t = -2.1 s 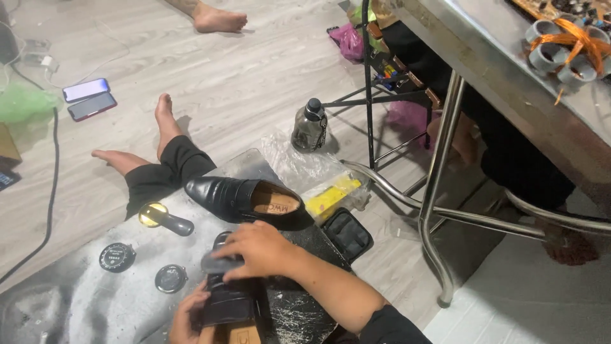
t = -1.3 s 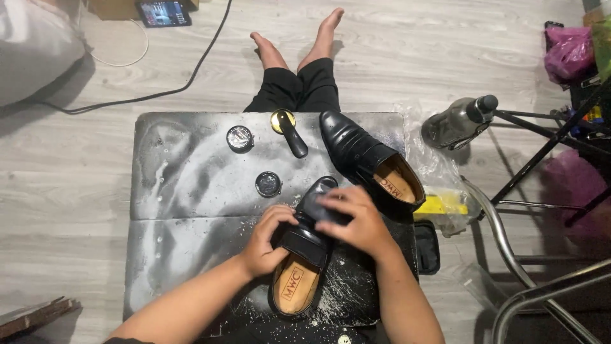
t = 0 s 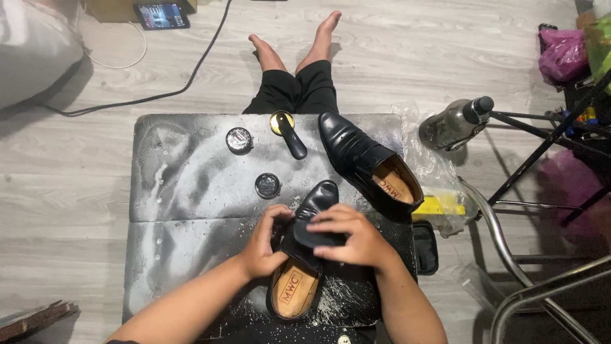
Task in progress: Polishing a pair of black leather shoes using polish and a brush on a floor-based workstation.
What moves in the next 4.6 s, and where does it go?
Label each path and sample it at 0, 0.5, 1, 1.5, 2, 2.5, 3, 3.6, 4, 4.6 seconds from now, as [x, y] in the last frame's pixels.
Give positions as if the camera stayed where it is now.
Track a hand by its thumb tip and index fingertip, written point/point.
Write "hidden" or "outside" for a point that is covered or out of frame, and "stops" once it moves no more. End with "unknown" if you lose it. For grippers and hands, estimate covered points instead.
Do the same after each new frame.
black oval shoe brush: [320, 234] [331, 204] [332, 207] [328, 223] [329, 207] [335, 205] [331, 223] [335, 209] stops
right hand: [314, 251]/[309, 229] [325, 219]/[324, 199] [325, 220]/[324, 197] [321, 237]/[319, 216] [324, 224]/[320, 207] [329, 221]/[324, 202] [326, 244]/[322, 222] [328, 226]/[326, 204] [327, 236]/[323, 212] [327, 229]/[325, 205]

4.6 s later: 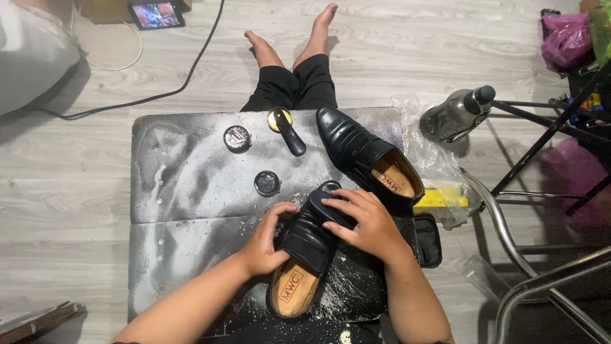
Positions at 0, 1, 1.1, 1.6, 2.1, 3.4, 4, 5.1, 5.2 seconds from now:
black oval shoe brush: [332, 208] [336, 210] [334, 210] [334, 210] [331, 230] [339, 200] [330, 229] [338, 201] [333, 217]
right hand: [325, 226]/[322, 202] [328, 230]/[324, 206] [325, 229]/[323, 204] [326, 230]/[323, 207] [327, 253]/[319, 227] [330, 218]/[329, 192] [328, 252]/[321, 225] [330, 219]/[328, 193] [326, 237]/[322, 214]

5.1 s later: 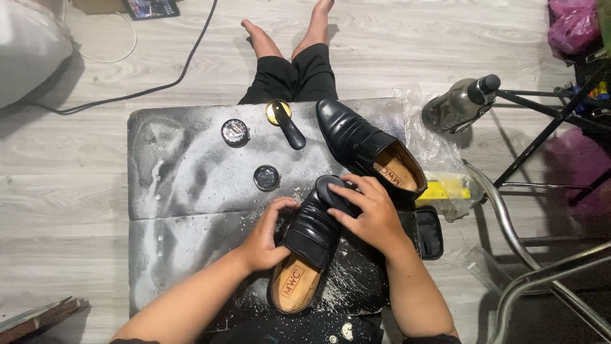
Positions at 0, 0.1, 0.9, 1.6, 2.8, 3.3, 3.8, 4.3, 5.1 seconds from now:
black oval shoe brush: [339, 196] [334, 212] [333, 211] [338, 202] [339, 211] [339, 211] [337, 218] [337, 216] [336, 213]
left hand: [289, 246]/[296, 204] [291, 245]/[296, 204] [291, 246]/[296, 205] [310, 284]/[294, 273] [353, 302]/outside [316, 310]/[229, 318] [346, 319]/outside [344, 303]/outside [343, 323]/outside
right hand: [331, 214]/[329, 188] [328, 233]/[322, 209] [326, 231]/[323, 208] [330, 221]/[329, 193] [335, 227]/[330, 202] [332, 228]/[331, 201] stops

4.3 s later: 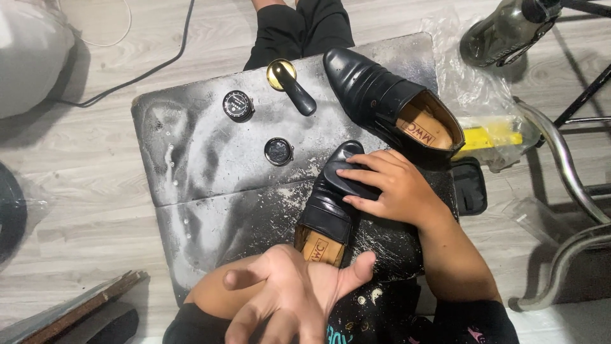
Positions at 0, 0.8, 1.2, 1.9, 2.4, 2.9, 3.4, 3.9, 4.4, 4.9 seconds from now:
left hand: [360, 278]/outside [359, 298]/outside [359, 273]/[302, 340] [273, 248]/[231, 322] [360, 293]/[276, 330] [358, 276]/[294, 335] [360, 299]/[273, 298] [399, 334]/[399, 326] [324, 188]/[338, 192] [327, 235]/[316, 162]
right hand: [349, 199]/[342, 172] [349, 197]/[340, 168] [348, 196]/[341, 167] [347, 195]/[340, 166] [348, 194]/[342, 165] [349, 194]/[342, 165] [350, 194]/[343, 165] [346, 193]/[339, 164] [347, 206]/[336, 184] [348, 208]/[338, 184]

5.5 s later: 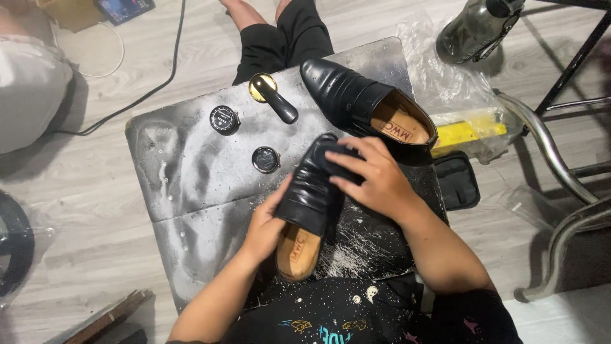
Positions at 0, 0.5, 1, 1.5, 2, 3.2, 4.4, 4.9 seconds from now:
black oval shoe brush: [340, 161] [322, 167] [323, 184] [331, 158] [327, 189] [329, 161] [323, 183] [325, 183]
left hand: [301, 210]/[296, 175] [300, 207]/[288, 173] [302, 209]/[283, 169] [300, 219]/[282, 170] [297, 219]/[286, 169] stops
right hand: [333, 183]/[325, 159] [316, 188]/[310, 165] [320, 198]/[312, 174] [322, 182]/[317, 157] [324, 204]/[316, 180] [322, 181]/[318, 160] [323, 202]/[315, 179] [323, 205]/[315, 178]

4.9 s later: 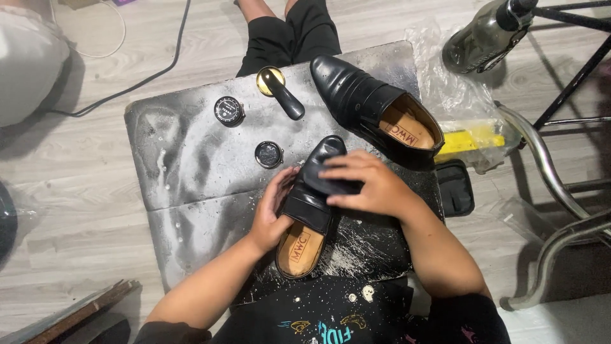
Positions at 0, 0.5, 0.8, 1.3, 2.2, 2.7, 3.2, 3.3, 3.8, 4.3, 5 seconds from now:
black oval shoe brush: [332, 179] [338, 158] [334, 171] [339, 158] [334, 174] [339, 160] [334, 191] [337, 165] [338, 169] [335, 192] [338, 173]
right hand: [329, 201]/[323, 173] [330, 181]/[328, 153] [328, 193]/[324, 166] [331, 184]/[328, 154] [327, 195]/[324, 165] [330, 188]/[328, 159] [331, 208]/[323, 178] [332, 189]/[329, 159] [330, 196]/[326, 165] [332, 210]/[323, 180] [333, 198]/[327, 170]

